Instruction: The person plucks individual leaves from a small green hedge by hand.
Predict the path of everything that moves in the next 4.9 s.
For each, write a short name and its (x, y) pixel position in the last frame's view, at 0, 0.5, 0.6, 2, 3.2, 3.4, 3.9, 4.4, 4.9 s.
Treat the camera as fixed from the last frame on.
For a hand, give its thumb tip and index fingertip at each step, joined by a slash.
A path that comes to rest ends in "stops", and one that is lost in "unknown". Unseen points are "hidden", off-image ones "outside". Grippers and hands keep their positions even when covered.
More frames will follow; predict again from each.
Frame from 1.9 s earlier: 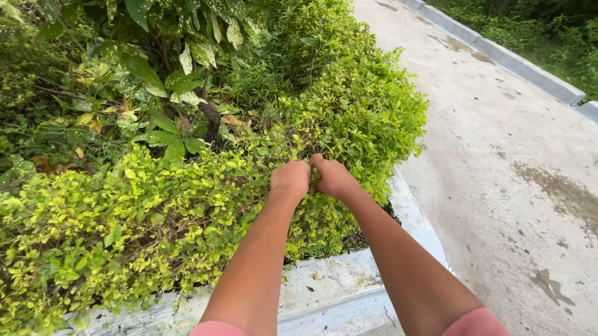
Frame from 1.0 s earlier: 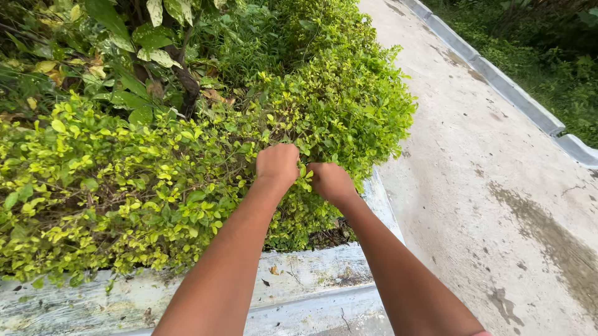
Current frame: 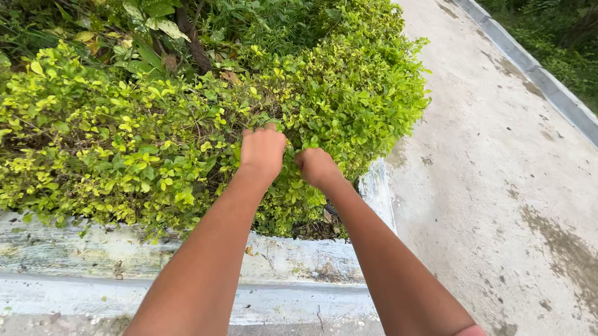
left hand: (266, 157)/(268, 152) (299, 172)/(295, 139) (291, 175)/(293, 138) (312, 156)/(306, 137) (311, 140)/(310, 127) (303, 138)/(304, 131) (306, 144)/(303, 134) (311, 149)/(309, 137) (314, 143)/(312, 131)
right hand: (306, 173)/(300, 172) (307, 161)/(311, 111) (310, 165)/(313, 121) (324, 149)/(319, 132) (332, 133)/(323, 130) (321, 136)/(313, 133) (333, 136)/(325, 97) (336, 122)/(332, 110) (339, 122)/(331, 113)

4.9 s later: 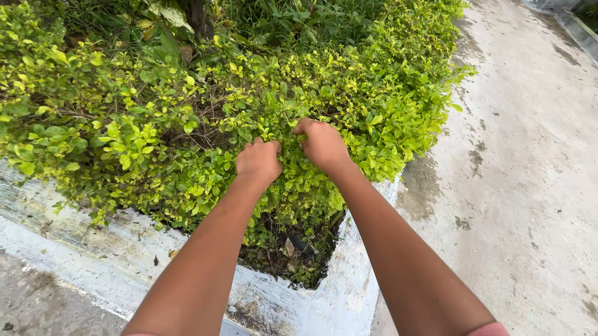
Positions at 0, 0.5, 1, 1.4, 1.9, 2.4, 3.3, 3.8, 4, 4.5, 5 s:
left hand: (274, 164)/(278, 151) (285, 168)/(277, 149) (277, 152)/(270, 132) (270, 153)/(252, 130) (276, 152)/(261, 128) (318, 117)/(288, 76) (302, 148)/(293, 121) (329, 127)/(317, 104) (342, 140)/(328, 118) (337, 144)/(327, 119) (329, 160)/(315, 139)
right hand: (307, 147)/(300, 135) (315, 145)/(307, 133) (290, 140)/(287, 105) (293, 126)/(280, 119) (292, 137)/(302, 96) (311, 110)/(294, 86) (313, 142)/(310, 138) (331, 130)/(317, 102) (347, 133)/(328, 106) (343, 130)/(329, 106) (326, 133)/(315, 119)

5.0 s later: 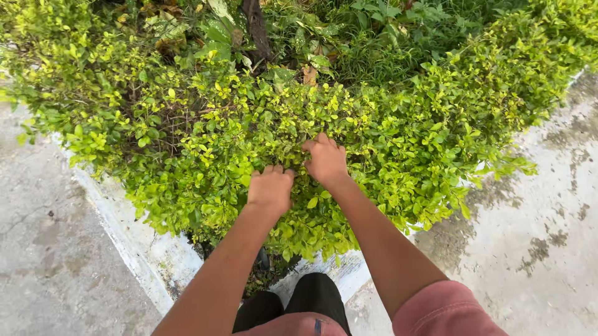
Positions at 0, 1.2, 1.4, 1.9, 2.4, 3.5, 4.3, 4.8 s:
left hand: (291, 203)/(288, 176) (336, 194)/(329, 167) (321, 189)/(324, 183) (366, 161)/(348, 138) (373, 154)/(373, 147) (376, 141)/(364, 136) (424, 148)/(417, 112) (446, 141)/(418, 116)
right hand: (308, 169)/(303, 151) (355, 178)/(354, 162) (368, 163)/(361, 154) (386, 147)/(382, 114) (399, 111)/(388, 111) (414, 114)/(409, 89) (419, 115)/(406, 108) (453, 123)/(445, 101)

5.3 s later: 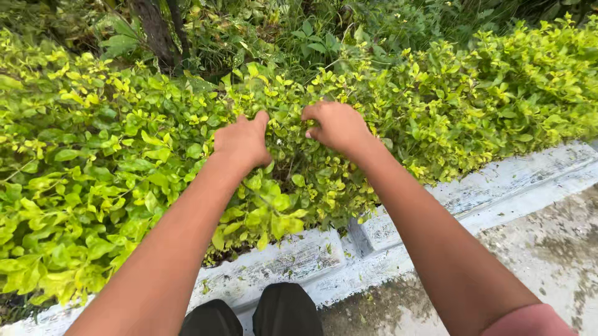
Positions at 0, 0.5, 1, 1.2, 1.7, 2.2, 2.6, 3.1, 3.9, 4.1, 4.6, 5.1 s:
left hand: (263, 159)/(258, 120) (303, 157)/(291, 109) (292, 128)/(275, 90) (294, 132)/(283, 93) (301, 151)/(290, 117) (303, 151)/(291, 116) (304, 149)/(290, 115) (303, 146)/(288, 113) (306, 135)/(289, 87) (292, 162)/(287, 123) (355, 136)/(346, 97) (358, 133)/(341, 112)
right hand: (307, 136)/(304, 117) (306, 126)/(311, 108) (301, 97)/(310, 77) (302, 108)/(306, 81) (302, 125)/(303, 108) (309, 124)/(305, 107) (309, 122)/(305, 106) (311, 118)/(307, 104) (357, 115)/(359, 98) (377, 105)/(377, 98) (407, 117)/(411, 89) (409, 111)/(406, 107)

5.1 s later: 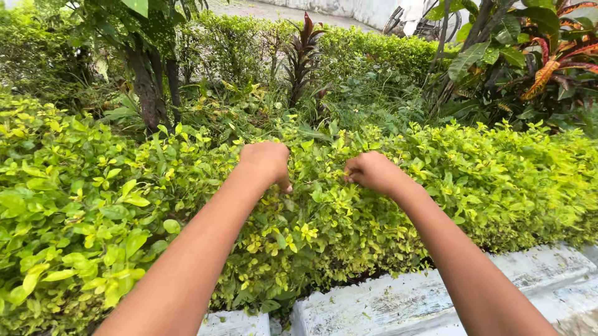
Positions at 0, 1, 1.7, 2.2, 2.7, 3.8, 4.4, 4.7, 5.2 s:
left hand: (288, 194)/(275, 173) (338, 179)/(333, 169) (320, 174)/(320, 171) (359, 167)/(345, 142) (340, 156)/(333, 153) (320, 157)/(308, 156) (371, 152)/(348, 135) (357, 155)/(349, 141) (358, 155)/(356, 149)
right hand: (349, 181)/(347, 177) (408, 171)/(406, 171) (434, 173)/(429, 170) (397, 169)/(409, 139) (410, 154)/(413, 149) (412, 143)/(423, 142) (448, 140)/(446, 115) (453, 165)/(457, 151) (471, 172)/(465, 161)

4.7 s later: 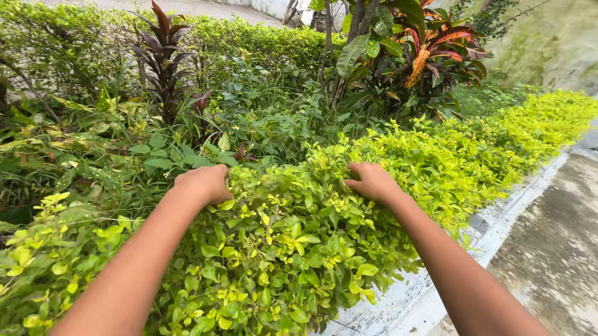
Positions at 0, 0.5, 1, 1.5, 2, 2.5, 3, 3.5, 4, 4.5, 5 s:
left hand: (231, 199)/(221, 179) (235, 195)/(234, 186) (220, 188)/(219, 184) (226, 184)/(217, 177) (287, 189)/(262, 179) (260, 189)/(257, 187) (344, 201)/(326, 178) (315, 205)/(313, 205) (316, 195)/(316, 182) (362, 167)/(352, 158) (369, 180)/(362, 176)
right hand: (347, 184)/(348, 165) (366, 188)/(358, 174) (357, 172)/(358, 166) (340, 153)/(333, 150) (343, 168)/(342, 154) (359, 170)/(357, 164) (363, 189)/(352, 160) (376, 180)/(371, 172) (401, 179)/(384, 164) (385, 168)/(378, 167) (394, 170)/(392, 166)

